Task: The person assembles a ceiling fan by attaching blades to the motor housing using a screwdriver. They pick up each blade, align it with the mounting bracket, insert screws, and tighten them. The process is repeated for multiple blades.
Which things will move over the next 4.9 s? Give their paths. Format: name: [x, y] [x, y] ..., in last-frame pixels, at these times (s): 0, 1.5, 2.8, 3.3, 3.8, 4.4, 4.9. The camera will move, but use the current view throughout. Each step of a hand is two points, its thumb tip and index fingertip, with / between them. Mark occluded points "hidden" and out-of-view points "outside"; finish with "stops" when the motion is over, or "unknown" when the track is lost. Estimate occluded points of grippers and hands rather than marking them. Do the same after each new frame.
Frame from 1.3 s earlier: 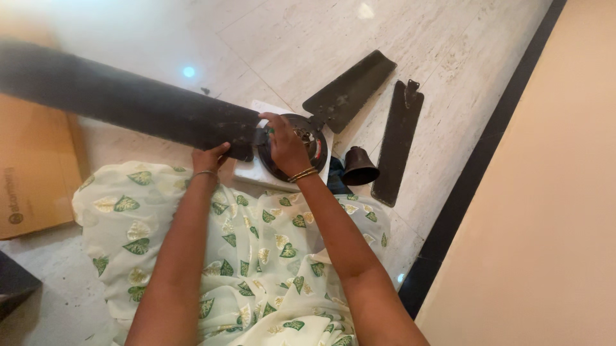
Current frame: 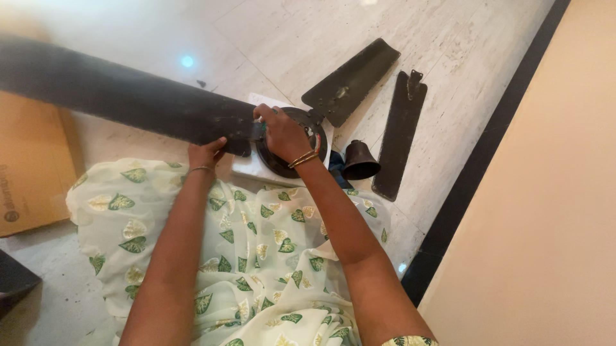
green-handled screwdriver: [261, 121] [278, 109] [269, 107] [285, 111] [279, 109] [276, 109] [273, 110]
right hand: [269, 127]/[259, 113] [279, 112]/[273, 102] [270, 108]/[267, 105] [288, 110]/[292, 105] [276, 115]/[275, 112] [272, 111]/[272, 96] [258, 104]/[268, 93]

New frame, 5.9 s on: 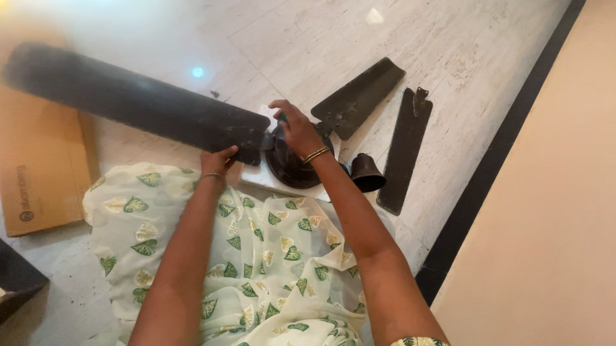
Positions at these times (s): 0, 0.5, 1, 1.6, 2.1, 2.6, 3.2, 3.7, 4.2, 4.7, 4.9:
green-handled screwdriver: [282, 119] [288, 127] hidden hidden [278, 142] [273, 140] hidden hidden [272, 136] [270, 136] hidden
right hand: [282, 122]/[273, 105] [291, 123]/[287, 116] [283, 123]/[285, 120] [280, 131]/[279, 130] [291, 142]/[281, 141] [283, 140]/[282, 141] [280, 143]/[281, 143] [272, 135]/[276, 135] [280, 138]/[277, 129] [281, 142]/[277, 135] [278, 131]/[279, 130]

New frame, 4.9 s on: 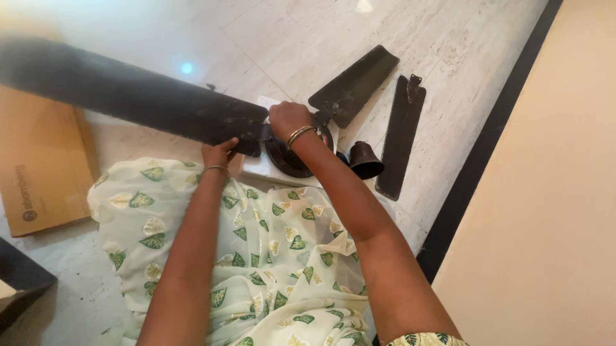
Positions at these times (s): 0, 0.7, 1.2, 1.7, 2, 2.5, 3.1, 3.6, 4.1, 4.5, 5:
green-handled screwdriver: hidden hidden hidden hidden hidden hidden hidden [278, 143] [289, 168] [287, 172] [287, 172]
left hand: [236, 140]/[223, 131] [235, 140]/[224, 131] [235, 139]/[224, 132] [235, 140]/[225, 132] [235, 140]/[223, 132] [236, 140]/[224, 131] [235, 141]/[224, 133] [234, 140]/[224, 134] [232, 141]/[222, 133] [235, 156]/[229, 148] [234, 151]/[234, 147]
right hand: [277, 120]/[278, 119] [268, 125]/[271, 118] [269, 124]/[270, 125] [271, 123]/[269, 122] [271, 124]/[271, 122] [273, 131]/[275, 128] [273, 134]/[278, 129] [277, 143]/[278, 142] [282, 167]/[287, 158] [282, 174]/[287, 163] [282, 174]/[287, 165]

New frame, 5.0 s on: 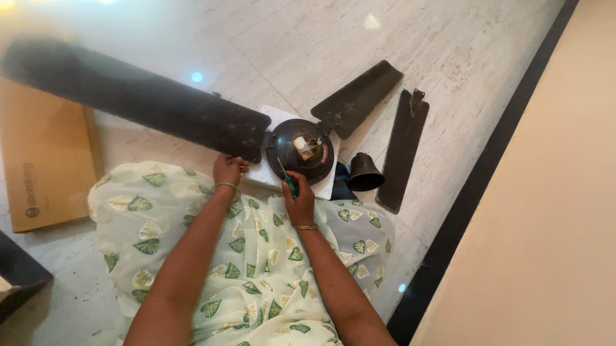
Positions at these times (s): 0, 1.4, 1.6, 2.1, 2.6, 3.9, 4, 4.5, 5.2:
green-handled screwdriver: [289, 181] [289, 181] [289, 181] [289, 182] [288, 182] [289, 182] [288, 181] [288, 181] [345, 151]
left hand: [239, 157]/[239, 153] [239, 154]/[239, 150] [239, 153]/[239, 150] [239, 154]/[239, 150] [238, 153]/[238, 149] [239, 151]/[238, 146] [238, 152]/[238, 147] [238, 150]/[236, 147] [267, 167]/[234, 148]
right hand: [284, 182]/[289, 174] [284, 183]/[288, 173] [284, 183]/[288, 174] [284, 182]/[288, 174] [283, 183]/[288, 174] [283, 184]/[288, 174] [283, 183]/[288, 174] [284, 182]/[288, 174] [336, 146]/[338, 142]

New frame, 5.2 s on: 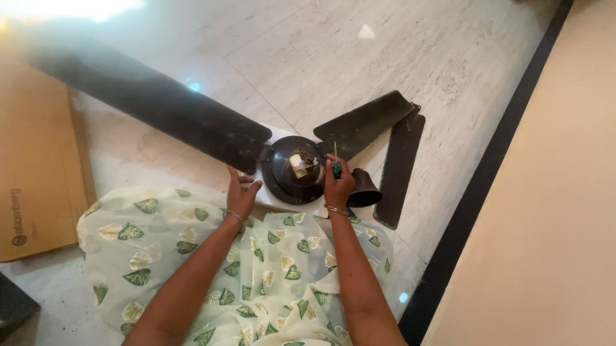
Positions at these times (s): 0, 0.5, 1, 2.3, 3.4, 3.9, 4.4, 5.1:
green-handled screwdriver: [337, 165] [340, 135] [345, 148] [360, 163] [365, 164] [365, 165] [362, 166] [405, 169]
black ceiling fan motor with attached blades: [295, 169] [304, 163] [310, 163] [306, 163] [321, 142] [320, 146] [314, 157] [303, 146]
dark fan blade with gold ornament: [398, 168] [398, 168] [398, 168] [398, 168] [398, 168] [398, 168] [398, 168] [408, 150]
white foam block: [267, 198] [267, 198] [267, 198] [281, 191] [298, 174] [297, 176] [289, 184] [296, 181]
left hand: [260, 183]/[226, 165] [269, 168]/[230, 156] [278, 148]/[244, 131] [282, 206]/[257, 163] [292, 179]/[270, 134] [293, 184]/[268, 144] [297, 200]/[267, 168] [298, 198]/[268, 156]
right hand: [328, 161]/[330, 156] [335, 136]/[338, 129] [340, 150]/[345, 150] [355, 165]/[359, 161] [362, 163]/[366, 161] [361, 165]/[365, 162] [357, 168]/[360, 167] [389, 173]/[408, 178]

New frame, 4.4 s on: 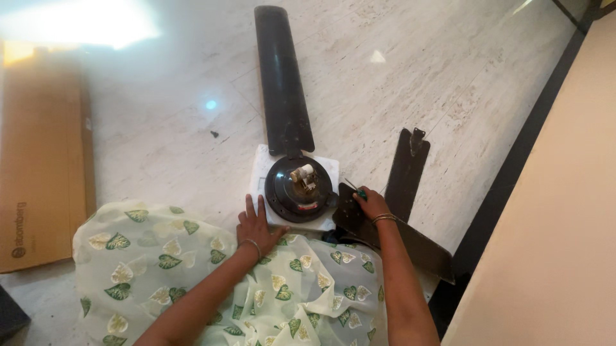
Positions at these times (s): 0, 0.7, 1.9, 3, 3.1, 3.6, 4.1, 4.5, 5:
green-handled screwdriver: [359, 191] [406, 194] [465, 159] [336, 248] [333, 246] [323, 207] [269, 201] [297, 202] [318, 217]
black ceiling fan motor with attached blades: [298, 188] [286, 177] stops
dark fan blade with gold ornament: [405, 183] [408, 172] [493, 88] [210, 319] [206, 326] [246, 168] [208, 168] [147, 195] [130, 219]
white foam block: [272, 217] [280, 215] [255, 197] stops
left hand: [288, 229]/[258, 195] [289, 226]/[259, 184] [285, 201]/[260, 163] [255, 223]/[257, 225] [255, 219]/[265, 223] [251, 228]/[218, 160] [298, 177]/[201, 88] [260, 176]/[221, 102] [222, 209]/[225, 159]
right hand: [354, 194]/[358, 192] [388, 198]/[410, 203] [445, 148]/[453, 151] [327, 229]/[325, 227] [326, 230]/[323, 229] [303, 198]/[312, 200] [247, 193]/[259, 195] [282, 193]/[288, 183] [309, 214]/[311, 211]

